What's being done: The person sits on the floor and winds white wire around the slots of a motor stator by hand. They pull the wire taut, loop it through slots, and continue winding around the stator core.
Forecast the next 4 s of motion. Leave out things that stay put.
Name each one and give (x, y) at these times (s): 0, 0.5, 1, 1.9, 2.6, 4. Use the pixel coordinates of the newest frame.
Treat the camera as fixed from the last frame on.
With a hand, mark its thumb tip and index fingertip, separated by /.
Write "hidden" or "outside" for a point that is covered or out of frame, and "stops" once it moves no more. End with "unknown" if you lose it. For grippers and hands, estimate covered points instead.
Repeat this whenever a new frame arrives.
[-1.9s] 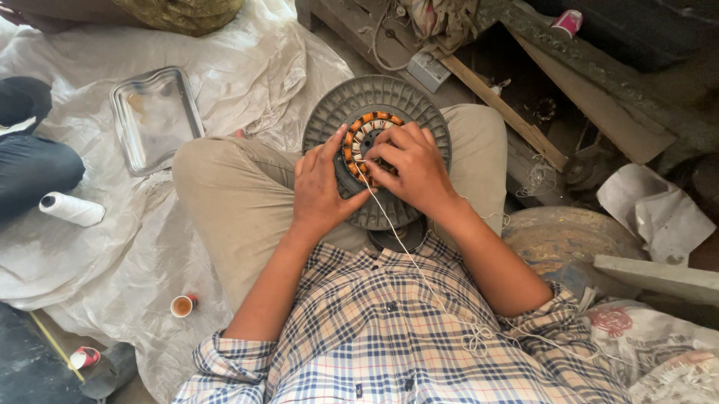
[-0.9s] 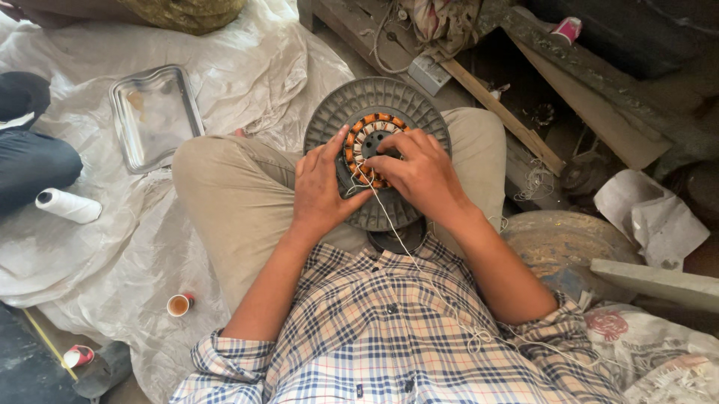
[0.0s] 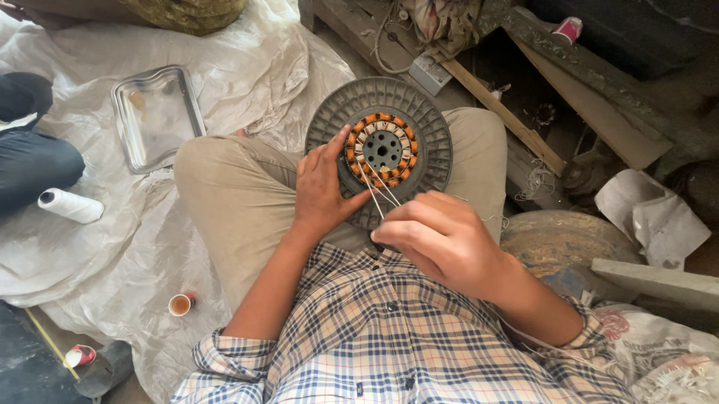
white winding string: (384, 211) (408, 252) (392, 253) (374, 255) (383, 253) (383, 256)
right hand: (384, 248)/(379, 233) (419, 367)/(408, 328) unknown

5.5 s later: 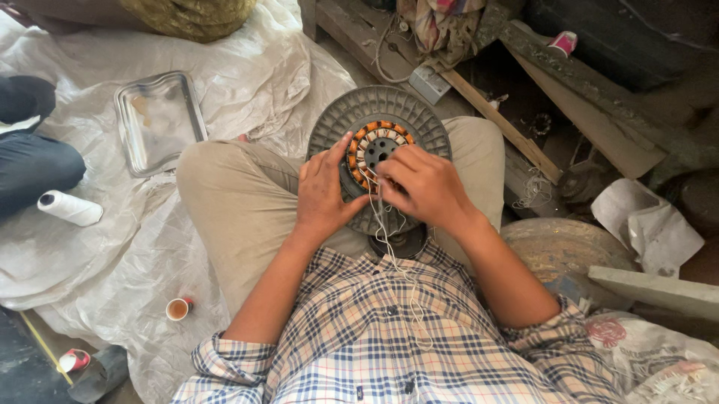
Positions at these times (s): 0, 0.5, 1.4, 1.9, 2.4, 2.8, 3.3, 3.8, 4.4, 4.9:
white winding string: (392, 258) (423, 274) (414, 275) (436, 274) (436, 299) (424, 301) (420, 300) (418, 294) stops
right hand: (383, 185)/(385, 174) (461, 330)/(457, 329) (375, 175)/(373, 166) (652, 383)/(662, 361) (586, 147)/(585, 146) (527, 156)/(510, 130) (374, 171)/(374, 162) (359, 171)/(365, 164) stops

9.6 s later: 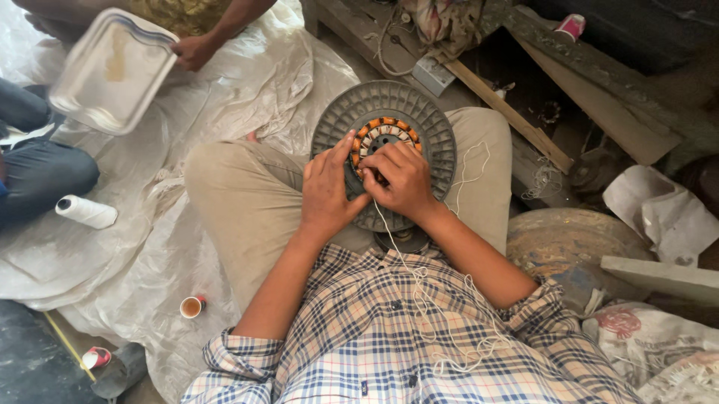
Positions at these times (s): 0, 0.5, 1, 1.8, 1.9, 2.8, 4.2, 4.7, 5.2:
right hand: (366, 170)/(366, 165) (367, 172)/(367, 166) (369, 168)/(368, 162) (374, 162)/(372, 151) (373, 164)/(370, 151) (369, 163)/(368, 145) (377, 164)/(377, 145) (389, 156)/(391, 145) (376, 163)/(382, 159)

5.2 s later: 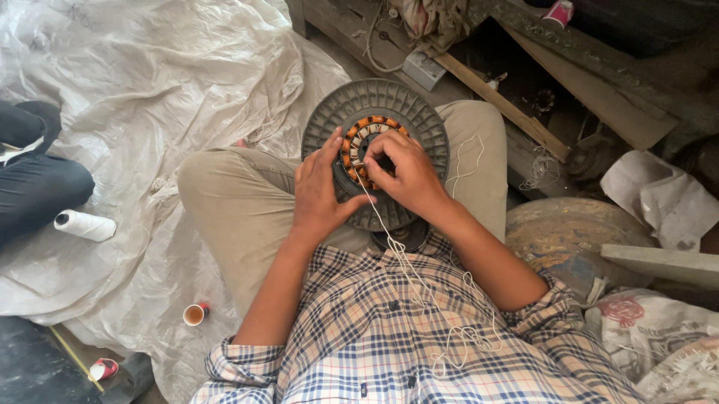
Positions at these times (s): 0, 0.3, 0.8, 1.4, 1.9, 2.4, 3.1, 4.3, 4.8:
white winding string: (416, 278) (411, 274) (393, 263) (404, 253) (358, 221) (338, 184) (376, 271) (389, 248) (378, 266)
left hand: (369, 196)/(337, 138) (351, 188)/(352, 153) (359, 166)/(355, 156) (319, 127)/(321, 112) (383, 201)/(387, 175) (20, 264)/(96, 233) (374, 266)/(385, 246) (393, 324)/(400, 303) (383, 215)/(384, 193)
right hand: (366, 162)/(372, 158) (373, 149)/(375, 150) (368, 156)/(369, 151) (367, 161)/(371, 152) (378, 235)/(382, 215) (362, 176)/(359, 165) outside (383, 189)/(378, 166) (454, 280)/(449, 271)

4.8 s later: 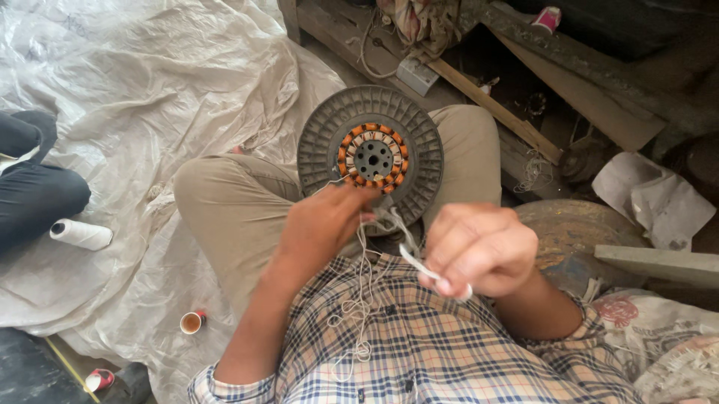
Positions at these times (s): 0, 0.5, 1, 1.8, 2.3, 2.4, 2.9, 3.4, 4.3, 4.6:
white winding string: (368, 269) (361, 296) (358, 292) (352, 286) (352, 279) (354, 280) (354, 281) (353, 281) stops
left hand: (374, 218)/(374, 197) (323, 250)/(346, 224) (307, 246)/(329, 237) (323, 221)/(343, 217) (306, 199)/(312, 202) stops
right hand: (443, 281)/(438, 272) (465, 150)/(451, 131) (375, 193)/(373, 186) (386, 189)/(383, 185) (386, 188)/(383, 185) (386, 188)/(383, 186) stops

